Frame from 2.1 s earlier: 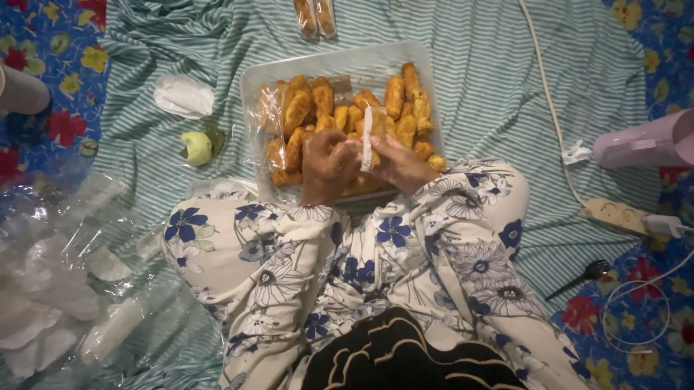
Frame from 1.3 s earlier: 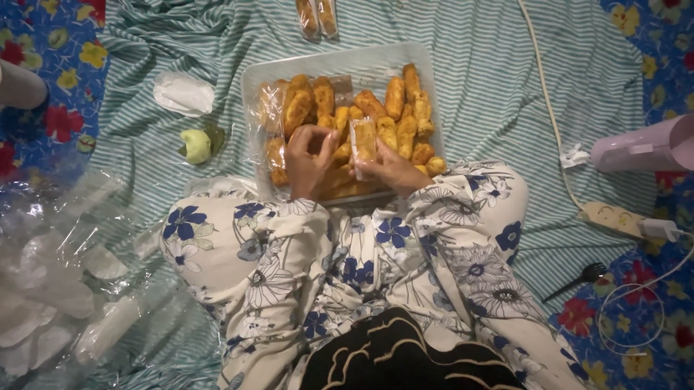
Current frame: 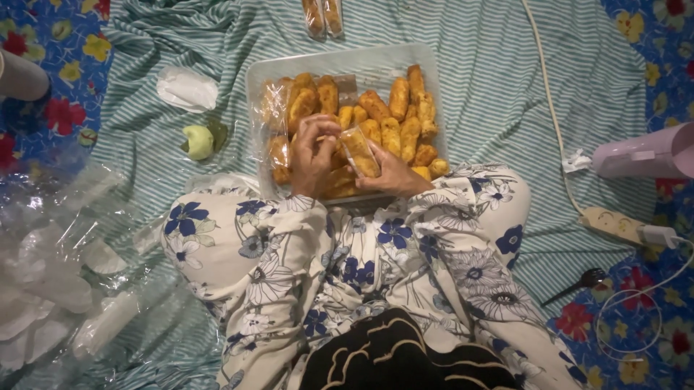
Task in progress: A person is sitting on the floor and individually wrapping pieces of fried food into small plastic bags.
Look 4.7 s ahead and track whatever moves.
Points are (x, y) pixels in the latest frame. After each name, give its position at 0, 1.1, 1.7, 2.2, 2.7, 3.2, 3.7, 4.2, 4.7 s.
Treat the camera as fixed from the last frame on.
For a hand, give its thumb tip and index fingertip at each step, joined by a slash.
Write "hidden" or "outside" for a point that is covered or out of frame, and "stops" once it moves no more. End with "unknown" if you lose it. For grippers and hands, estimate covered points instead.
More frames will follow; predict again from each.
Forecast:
fried roll in clear plastic bag: (359, 153) (355, 169) (356, 161) (356, 167) (358, 167) (363, 155) stops
left hand: (335, 138)/(341, 132) (350, 139)/(335, 147) (329, 139)/(336, 122) (344, 147)/(344, 144) (344, 148)/(345, 146) (339, 139)/(343, 132) (328, 131)/(332, 132) (337, 136)/(337, 137) (340, 137)/(339, 136)
right hand: (362, 186)/(358, 140) (362, 198)/(349, 158) (353, 202)/(344, 155) (358, 201)/(346, 169) (360, 202)/(346, 170) (359, 194)/(359, 149) (359, 192)/(354, 152) (358, 188)/(353, 147) (357, 186)/(352, 142)

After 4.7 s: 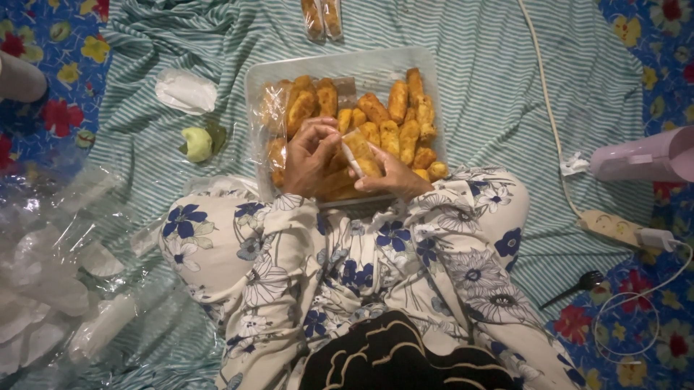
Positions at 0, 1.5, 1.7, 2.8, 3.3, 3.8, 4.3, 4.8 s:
left hand: (341, 138)/(339, 137) (330, 130)/(342, 137) (332, 130)/(344, 139) (345, 144)/(346, 131) (339, 138)/(341, 131) (338, 133)/(335, 125) (353, 136)/(342, 120) (356, 145)/(340, 121)
right hand: (357, 187)/(353, 143) (352, 194)/(352, 148) (355, 192)/(344, 152) (362, 170)/(360, 137) (359, 167)/(354, 134) (374, 141)/(362, 123) (361, 171)/(357, 133) (366, 179)/(366, 139)

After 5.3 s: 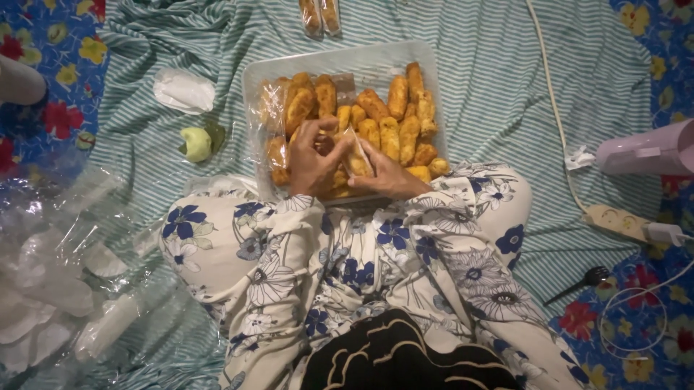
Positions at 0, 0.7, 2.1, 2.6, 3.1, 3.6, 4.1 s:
fried roll in clear plastic bag: (357, 155) (354, 156) (359, 154) (362, 150) (376, 128) stops
left hand: (352, 140)/(337, 124) (342, 136)/(341, 130) (330, 130)/(335, 127) (329, 127)/(332, 123) (367, 153)/(354, 131) (371, 157)/(361, 137) (369, 154)/(362, 137)
right hand: (359, 183)/(356, 141) (359, 186)/(354, 143) (367, 138)/(351, 140) (369, 132)/(355, 133) (382, 127)/(380, 104) (382, 131)/(379, 114) (378, 133)/(384, 114)

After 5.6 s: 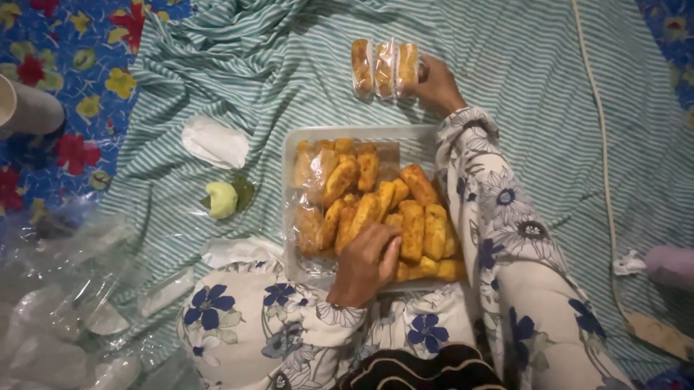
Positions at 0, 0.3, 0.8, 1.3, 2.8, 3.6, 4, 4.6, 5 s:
fried roll in clear plastic bag: (408, 68) (406, 66) (405, 83) stops
white oval paper liner: (215, 142) (215, 142) (215, 142) (215, 142) (215, 142) (215, 142) (222, 146) (245, 140) (419, 271)
empty clear plastic bag: (309, 192) (309, 192) (309, 192) (309, 192) (306, 191) (335, 220) stops
left hand: (397, 239)/(399, 229) (398, 239)/(401, 230) (389, 235)/(386, 221) (385, 234)/(387, 214) (298, 213)/(292, 204) (217, 158)/(218, 155) (246, 163)/(235, 146) (254, 175)/(252, 164) (399, 289)/(401, 265)
right hand: (404, 93)/(409, 66) (400, 96)/(402, 69) (425, 96)/(439, 60) (468, 244)/(466, 196) (463, 298)/(459, 275) (455, 301)/(449, 275) (455, 304)/(450, 275) (456, 303)/(451, 277) (451, 303)/(444, 273)

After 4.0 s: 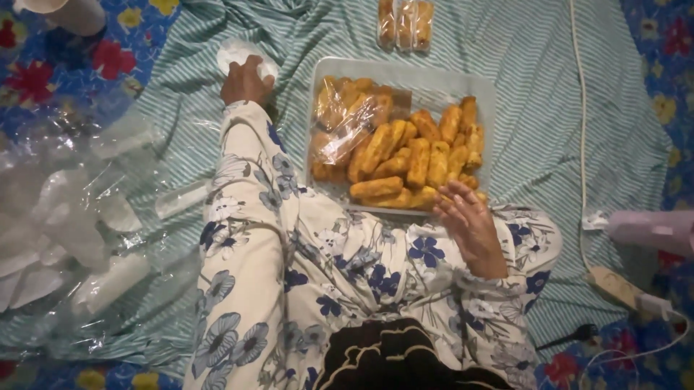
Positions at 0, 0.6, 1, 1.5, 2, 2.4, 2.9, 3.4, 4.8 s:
white oval paper liner: (247, 61) (283, 26) (426, 162) (442, 186) (442, 178) (454, 174) (451, 173) (440, 171) (429, 176)
left hand: (268, 81)/(259, 63) (285, 66)/(288, 48) (407, 181)/(411, 155) (419, 202)/(422, 184) (420, 179)/(421, 169) (364, 145)/(364, 136) (417, 167)/(409, 157) (416, 177)/(412, 172) (418, 174)/(409, 167)
right hand: (454, 198)/(450, 181) (455, 198)/(451, 181) (451, 196)/(445, 177) (430, 211)/(438, 181) (451, 174)/(443, 160) (444, 177)/(446, 154) (433, 180)/(450, 159) (432, 176)/(441, 169) (429, 183)/(436, 173)

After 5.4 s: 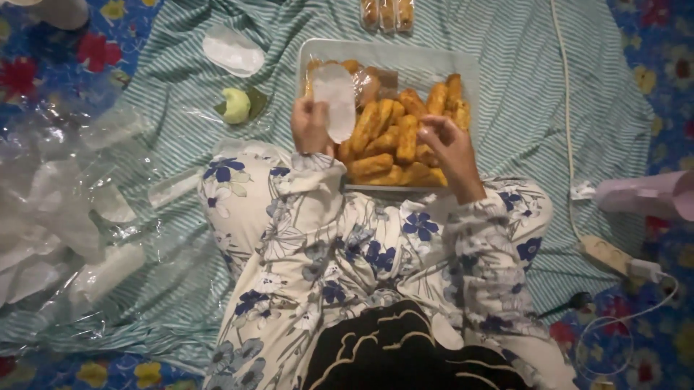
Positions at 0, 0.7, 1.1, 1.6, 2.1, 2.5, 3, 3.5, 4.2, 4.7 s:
white oval paper liner: (333, 102) (331, 106) (329, 106) (334, 108) (341, 110) (360, 119) (374, 152) (385, 153) (398, 158) (402, 138)
golden fried roll: (365, 126) (365, 126) (365, 126) (364, 132) (371, 127) (370, 135) (378, 137) (381, 141) (394, 146) (402, 137)
left hand: (324, 103)/(317, 100) (324, 95)/(311, 89) (322, 97)/(311, 87) (326, 102)/(314, 86) (333, 106)/(324, 93) (363, 115)/(355, 109) (373, 117)/(374, 116) (379, 116)/(376, 114) (397, 127)/(392, 123) (400, 129)/(395, 120)
right hand: (420, 131)/(424, 117) (368, 121)/(379, 106) (366, 125)/(377, 108) (361, 134)/(366, 108) (369, 130)/(376, 102) (372, 126)/(374, 101) (379, 126)/(386, 104) (390, 118)/(397, 100) (430, 131)/(395, 122) (434, 124)/(406, 116)

